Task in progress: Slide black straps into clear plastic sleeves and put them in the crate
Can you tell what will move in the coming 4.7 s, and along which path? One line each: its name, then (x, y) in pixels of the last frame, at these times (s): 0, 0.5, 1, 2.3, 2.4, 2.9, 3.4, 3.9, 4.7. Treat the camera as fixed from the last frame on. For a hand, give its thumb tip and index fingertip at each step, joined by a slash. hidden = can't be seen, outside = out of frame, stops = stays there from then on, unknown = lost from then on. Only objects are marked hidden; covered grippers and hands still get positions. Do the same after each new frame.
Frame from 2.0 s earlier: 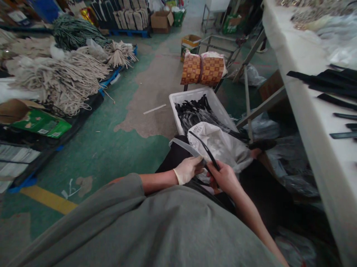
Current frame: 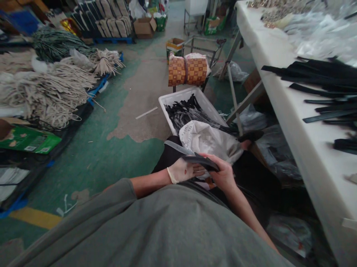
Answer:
bunch of black straps: (208, 163) (293, 171) (273, 138) (292, 125) (288, 133) (265, 167) (225, 158) (233, 152) (234, 167)
black strap: (187, 152) (194, 168) (200, 188) hidden hidden hidden hidden hidden hidden
clear plastic sleeve: (181, 149) (194, 168) (200, 188) hidden hidden hidden hidden hidden hidden
clear plastic sleeve: hidden hidden hidden hidden hidden hidden (208, 161) (211, 169) (207, 147)
left hand: (196, 157)/(203, 159) (157, 129)/(161, 125) (219, 165)/(221, 171) unknown
right hand: (205, 165)/(200, 159) (250, 174)/(245, 177) (246, 147)/(240, 151) (273, 132)/(269, 133) (265, 141)/(260, 142) (246, 168)/(241, 167) (216, 164)/(207, 168) (216, 162)/(218, 165) (236, 163)/(217, 169)

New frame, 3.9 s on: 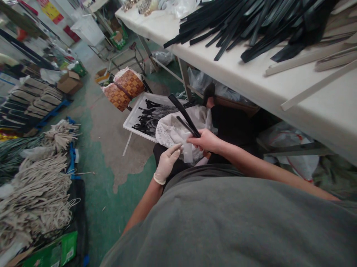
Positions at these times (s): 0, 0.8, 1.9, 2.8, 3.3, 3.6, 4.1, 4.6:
bunch of black straps: (190, 124) (199, 134) (191, 134) (165, 149) (166, 152) (176, 150) (180, 146) (177, 149)
black strap: hidden (191, 133) (183, 144) (150, 155) (165, 158) (170, 156) (178, 153) (170, 152)
clear plastic sleeve: (187, 151) (173, 137) (167, 142) (114, 155) (146, 157) (148, 157) (159, 153) (161, 153)
left hand: (182, 153)/(183, 147) (169, 131)/(172, 134) (165, 136)/(167, 136) (134, 155)/(139, 151) (156, 155)/(161, 154) (155, 154)/(159, 150) (166, 149)/(171, 147) (175, 150)/(181, 149)
right hand: (186, 142)/(189, 142) (197, 130)/(191, 146) (190, 144)/(194, 148) (165, 154)/(172, 159) (171, 157)/(177, 162) (177, 156)/(183, 160) (182, 151)/(187, 156) (179, 151)/(184, 155)

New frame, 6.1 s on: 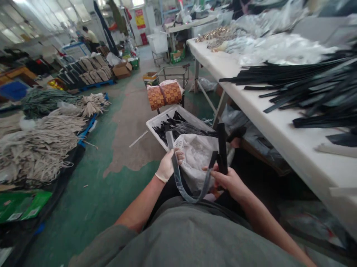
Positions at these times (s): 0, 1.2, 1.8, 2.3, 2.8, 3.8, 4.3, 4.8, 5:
bunch of black straps: (223, 152) (206, 156) (189, 168) (253, 168) (246, 166) (252, 158) (235, 160) (226, 158) (231, 160)
black strap: (191, 200) (205, 190) (184, 164) (173, 115) (194, 126) hidden hidden hidden hidden
clear plastic sleeve: (191, 200) (205, 190) (187, 171) (174, 118) (194, 126) hidden hidden hidden hidden
black strap: hidden hidden hidden hidden hidden (219, 179) (220, 158) (216, 160) (216, 161)
left hand: (172, 150)/(177, 149) (211, 150)/(212, 156) (171, 131)/(176, 136) (166, 87)/(172, 93) (188, 120)/(183, 120) (219, 171)/(215, 175) (223, 149)/(219, 149) (216, 153)/(212, 156) (214, 153)/(211, 159)
right hand: (210, 171)/(211, 173) (201, 170)/(202, 170) (193, 183)/(194, 185) (242, 174)/(235, 174) (239, 172)/(232, 173) (233, 160)/(226, 161) (223, 171)/(219, 171) (223, 167)/(214, 173) (224, 166)/(216, 172)

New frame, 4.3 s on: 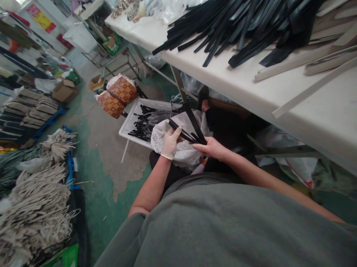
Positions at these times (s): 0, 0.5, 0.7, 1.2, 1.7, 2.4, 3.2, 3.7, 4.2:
bunch of black straps: (197, 129) (192, 130) (197, 129) (203, 117) (212, 115) (184, 125) (178, 114) (179, 117) (188, 115)
black strap: (185, 135) (184, 137) (185, 138) (193, 125) (202, 120) (178, 133) (174, 123) (176, 124) (183, 122)
clear plastic sleeve: hidden hidden hidden hidden hidden (178, 143) (182, 150) (185, 148) (104, 135)
left hand: (181, 127)/(181, 127) (180, 132)/(181, 136) (180, 132)/(181, 138) (183, 125)/(186, 131) (187, 145)/(187, 146) (176, 140)/(177, 141) (185, 154)/(184, 153) (190, 158)/(191, 162) (64, 139)/(66, 135)
right hand: (191, 146)/(191, 146) (192, 141)/(189, 150) (193, 139)/(191, 147) (196, 131)/(199, 134) (204, 122)/(205, 130) (181, 135)/(180, 140) (179, 124)/(179, 126) (180, 126)/(180, 127) (187, 125)/(186, 128)

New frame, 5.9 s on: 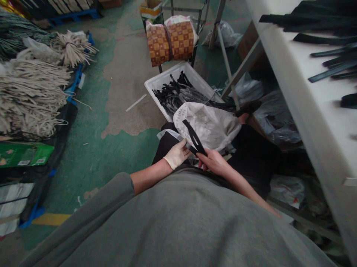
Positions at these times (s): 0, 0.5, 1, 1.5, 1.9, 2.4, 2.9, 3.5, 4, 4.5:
bunch of black straps: (197, 143) (192, 139) (204, 137) (201, 138) (203, 139) (232, 126) (218, 150) (260, 124) (238, 126) (240, 121)
black strap: (194, 151) (189, 147) (195, 145) (194, 143) (186, 136) (184, 133) (182, 140) (193, 171) (207, 172) (207, 168)
clear plastic sleeve: (170, 133) (164, 130) (164, 129) (169, 127) (175, 129) (175, 129) (183, 148) (193, 171) (207, 172) (207, 168)
left hand: (187, 138)/(188, 141) (186, 137)/(188, 140) (183, 134)/(187, 137) (188, 133)/(191, 137) (192, 134)/(195, 138) (193, 134)/(196, 136) unknown
right hand: (196, 154)/(197, 159) (197, 149)/(201, 156) (200, 147)/(203, 153) (201, 146)/(205, 153) (203, 148)/(207, 155) (215, 144)/(212, 145) (211, 155)/(208, 153) (236, 146)/(224, 146) (221, 136)/(221, 140) (225, 136)/(224, 135)

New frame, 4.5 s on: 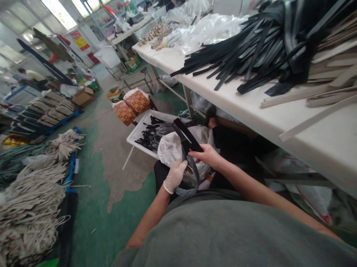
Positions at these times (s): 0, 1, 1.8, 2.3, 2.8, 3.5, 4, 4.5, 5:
bunch of black straps: (190, 139) (194, 132) (227, 128) (227, 146) (229, 147) (229, 145) (231, 144) (199, 146) (184, 151)
black strap: (192, 189) (196, 187) (187, 189) (174, 113) (174, 114) hidden hidden hidden hidden
clear plastic sleeve: (192, 189) (196, 187) (187, 189) (174, 113) (174, 114) hidden hidden hidden hidden
clear plastic sleeve: hidden hidden hidden hidden hidden hidden hidden (178, 149) (182, 161)
right hand: (187, 155)/(189, 153) (194, 148)/(195, 148) (220, 137)/(220, 140) (230, 149)/(229, 148) (231, 149)/(228, 147) (231, 148)/(228, 148) (231, 147)/(228, 148) (194, 159)/(192, 157) (183, 167)/(190, 170)

